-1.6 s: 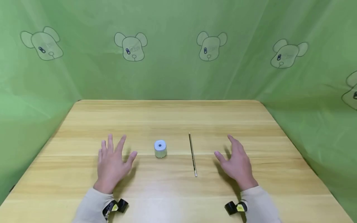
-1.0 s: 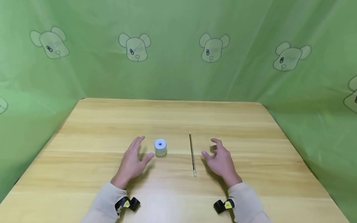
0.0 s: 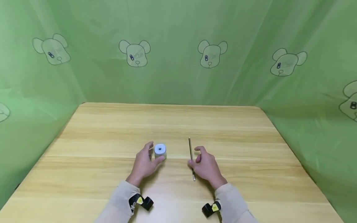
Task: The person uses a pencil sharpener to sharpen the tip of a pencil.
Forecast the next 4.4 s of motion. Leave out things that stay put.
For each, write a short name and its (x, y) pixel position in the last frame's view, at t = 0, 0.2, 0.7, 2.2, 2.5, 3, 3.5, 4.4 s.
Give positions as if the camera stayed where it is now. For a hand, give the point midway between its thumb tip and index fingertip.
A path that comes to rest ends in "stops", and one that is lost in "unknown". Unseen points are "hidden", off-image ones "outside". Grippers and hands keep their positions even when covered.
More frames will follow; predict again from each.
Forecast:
green and blue pencil sharpener: (160, 152) (160, 152) (160, 153) (151, 157) (152, 159) (152, 160) (154, 162) (155, 163)
dark striped pencil: (191, 159) (191, 159) (192, 159) (202, 149) (198, 156) (186, 164) stops
left hand: (167, 148) (167, 150) (170, 150) (162, 156) (164, 158) (165, 158) (168, 160) (169, 160)
right hand: (200, 154) (199, 157) (198, 165) (221, 158) (219, 161) (209, 165) (210, 164) (206, 165)

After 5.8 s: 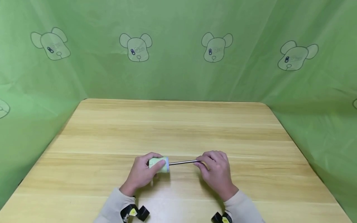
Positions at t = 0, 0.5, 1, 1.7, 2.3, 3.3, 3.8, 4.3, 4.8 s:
left hand: (174, 160) (175, 159) (176, 162) (179, 165) (178, 162) (176, 161) (174, 159) (178, 163) (174, 160)
right hand: (203, 161) (201, 164) (202, 167) (201, 163) (199, 165) (201, 163) (199, 167) (201, 168) (200, 164)

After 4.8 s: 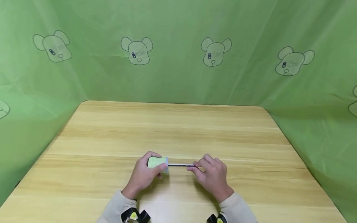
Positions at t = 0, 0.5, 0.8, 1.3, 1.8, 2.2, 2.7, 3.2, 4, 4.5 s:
green and blue pencil sharpener: (158, 164) (159, 165) (162, 168) (160, 165) (162, 167) (164, 170) (162, 166) stops
left hand: (174, 161) (175, 165) (179, 168) (175, 164) (177, 167) (180, 171) (177, 165) stops

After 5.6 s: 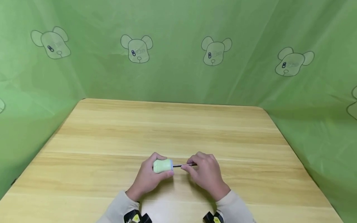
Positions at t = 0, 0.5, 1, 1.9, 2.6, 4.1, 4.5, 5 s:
right hand: (193, 166) (192, 168) (193, 168) (194, 170) (191, 166) (193, 170) (194, 173) (192, 167)

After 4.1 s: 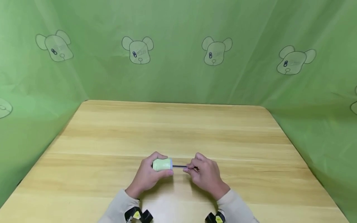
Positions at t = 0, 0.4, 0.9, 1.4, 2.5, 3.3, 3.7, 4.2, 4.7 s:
green and blue pencil sharpener: (162, 165) (164, 166) (164, 165) (162, 165) (163, 164) (163, 165) (167, 170) (162, 164) (163, 166)

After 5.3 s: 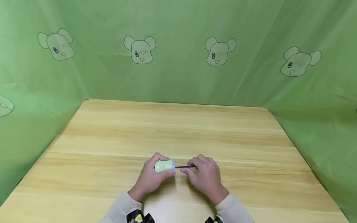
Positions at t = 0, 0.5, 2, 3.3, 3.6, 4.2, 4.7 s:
green and blue pencil sharpener: (165, 166) (164, 168) (165, 169) (166, 169) (167, 171) (165, 168) (171, 176)
dark striped pencil: (192, 166) (193, 169) (193, 171) (194, 170) (195, 172) (193, 170) (199, 177)
left hand: (181, 165) (180, 165) (181, 167) (183, 169) (184, 171) (182, 169) (186, 177)
right hand: (193, 167) (193, 171) (193, 173) (195, 172) (195, 173) (196, 173) (199, 177)

